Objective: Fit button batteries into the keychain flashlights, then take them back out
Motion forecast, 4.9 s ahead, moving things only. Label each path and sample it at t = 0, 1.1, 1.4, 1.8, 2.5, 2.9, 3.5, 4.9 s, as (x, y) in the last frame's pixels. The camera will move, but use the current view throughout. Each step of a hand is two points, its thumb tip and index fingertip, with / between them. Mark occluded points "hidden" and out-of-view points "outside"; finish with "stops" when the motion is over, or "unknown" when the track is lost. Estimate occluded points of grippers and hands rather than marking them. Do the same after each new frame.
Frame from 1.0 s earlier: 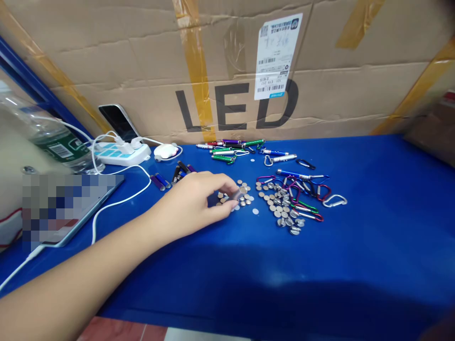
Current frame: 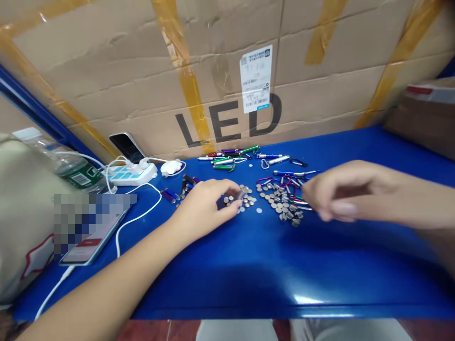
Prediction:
silver keychain flashlight: (237, 198) (233, 200) (237, 205) (251, 207) (252, 204) (257, 197) (253, 200) (252, 207)
silver flashlight end cap: hidden hidden (279, 208) (268, 198) (269, 200) (271, 197) (270, 199) (273, 206)
left hand: (238, 202)/(239, 198) (234, 204)/(238, 200) (239, 210)/(244, 205) (250, 214)/(260, 208) (249, 207)/(261, 200) (244, 205)/(260, 200) (247, 203)/(260, 196) (251, 209)/(264, 203)
right hand: (306, 208)/(316, 218) (292, 212)/(288, 214) (279, 205)/(279, 212) (274, 197)/(270, 200) (276, 198)/(271, 203) (266, 196)/(273, 205) (268, 194)/(278, 216) (270, 205)/(288, 227)

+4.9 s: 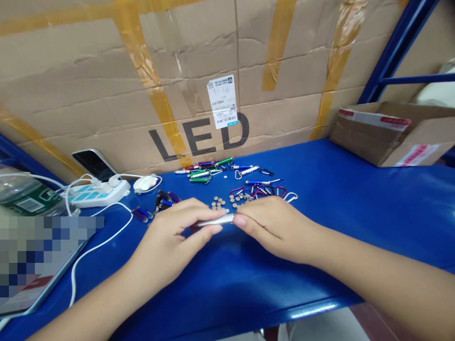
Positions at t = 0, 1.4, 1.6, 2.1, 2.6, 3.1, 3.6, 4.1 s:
silver keychain flashlight: (217, 221) (224, 213) (227, 213) (218, 218) (221, 214) (214, 210) (213, 201) (213, 217)
silver flashlight end cap: (235, 218) (235, 211) (237, 211) (236, 213) (234, 211) (227, 204) (222, 192) (219, 214)
silver carabiner clip: (290, 197) (290, 197) (290, 197) (290, 197) (290, 197) (287, 202) (260, 195) (232, 215)
left hand: (216, 223)/(227, 216) (214, 225)/(223, 216) (213, 226)/(225, 217) (216, 221)/(225, 212) (216, 220)/(224, 211) (217, 214)/(221, 206) (212, 208)/(216, 200) (227, 218)/(230, 216)
right hand: (230, 218)/(250, 236) (232, 207)/(243, 230) (232, 204)/(244, 229) (234, 214)/(247, 228) (232, 206)/(244, 229) (291, 205)/(290, 203) (255, 200)/(267, 198) (234, 219)/(239, 224)

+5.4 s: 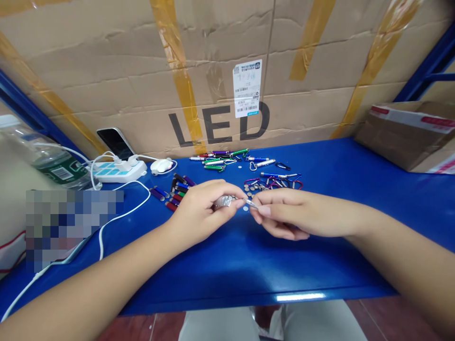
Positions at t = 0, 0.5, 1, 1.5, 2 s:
silver keychain flashlight: (225, 202) (227, 197) (233, 206) (234, 202) (235, 211)
silver flashlight end cap: (229, 201) (233, 196) (240, 210) (240, 204) (241, 215)
silver carabiner clip: (252, 204) (252, 195) (250, 196) (254, 191) (248, 200)
left hand: (242, 201)/(245, 200) (242, 198)/(245, 199) (237, 197)/(245, 192) (239, 196)/(246, 190) (238, 201)/(248, 194)
right hand: (253, 209)/(264, 225) (252, 196)/(268, 216) (248, 197)/(266, 215) (252, 194)/(268, 212) (245, 200)/(260, 217)

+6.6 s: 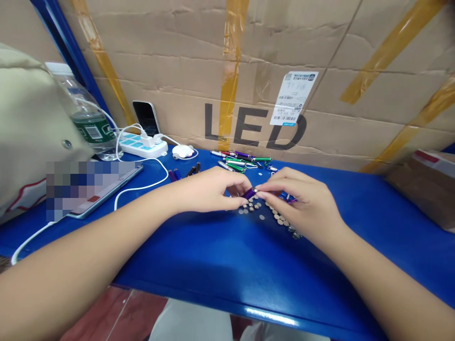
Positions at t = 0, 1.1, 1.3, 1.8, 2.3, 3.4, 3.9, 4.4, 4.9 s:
silver flashlight end cap: hidden hidden hidden hidden hidden hidden hidden (283, 203) (265, 189)
button battery: hidden hidden hidden (260, 210) (257, 197) hidden hidden hidden hidden
right hand: (262, 191)/(256, 194) (259, 207)/(259, 207) (261, 209)/(259, 209) (263, 211)/(260, 211) (262, 201)/(259, 200) (261, 193)/(260, 193) (277, 182)/(274, 177) (288, 203)/(279, 206) (270, 188)/(268, 190)

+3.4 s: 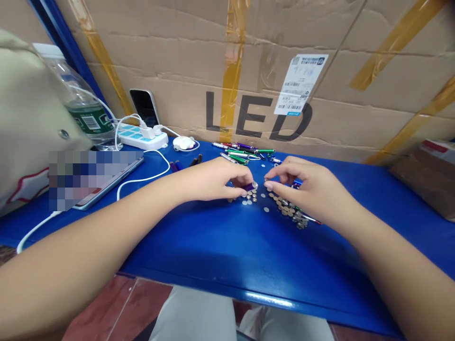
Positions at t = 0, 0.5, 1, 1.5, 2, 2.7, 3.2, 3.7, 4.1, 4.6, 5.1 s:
purple keychain flashlight: (247, 187) (246, 185) (247, 183) (252, 186) (259, 182) (268, 176) (253, 167) (249, 174) (246, 167) (245, 170) (250, 176)
silver flashlight end cap: hidden hidden (287, 194) (270, 179) (269, 178) (274, 177) (266, 166) (262, 173) (251, 165) (251, 169) (257, 173)
purple carabiner clip: hidden hidden hidden hidden hidden hidden (313, 190) (290, 180) (274, 182) (261, 184) (273, 170)
left hand: (242, 193)/(250, 191) (245, 191)/(249, 189) (244, 190)/(249, 187) (248, 193)/(255, 191) (257, 188)/(261, 188) (259, 177)/(268, 172) (253, 172)/(258, 165) (252, 180)/(255, 176) (265, 174)/(251, 183) (260, 174)/(246, 182) (260, 181)/(247, 189)
right hand: (265, 183)/(264, 183) (282, 171)/(279, 166) (292, 193)/(282, 197) (275, 178)/(272, 180) (273, 179)/(271, 183) (269, 175)/(284, 185) (310, 181)/(308, 184) (297, 179)/(290, 182) (277, 181)/(269, 186) (262, 189)/(261, 185) (274, 180)/(275, 179)

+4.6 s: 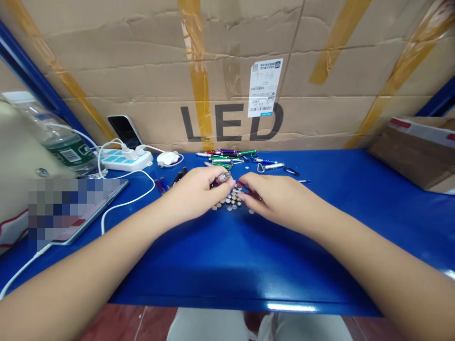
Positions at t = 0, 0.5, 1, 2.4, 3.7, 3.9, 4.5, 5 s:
purple keychain flashlight: (221, 178) (226, 184) (232, 181) hidden hidden hidden hidden hidden
silver flashlight end cap: (227, 176) (233, 180) (237, 178) hidden hidden hidden hidden hidden
purple carabiner clip: (240, 189) (249, 174) (246, 174) hidden hidden hidden hidden hidden
left hand: (235, 180)/(224, 190) (236, 187)/(226, 197) (243, 180)/(234, 197) unknown
right hand: (241, 193)/(243, 189) (252, 183)/(255, 181) (249, 182)/(253, 181) (250, 194)/(244, 194) (242, 200)/(242, 207) (242, 197)/(242, 202) (243, 199)/(240, 200) (243, 198)/(240, 198)

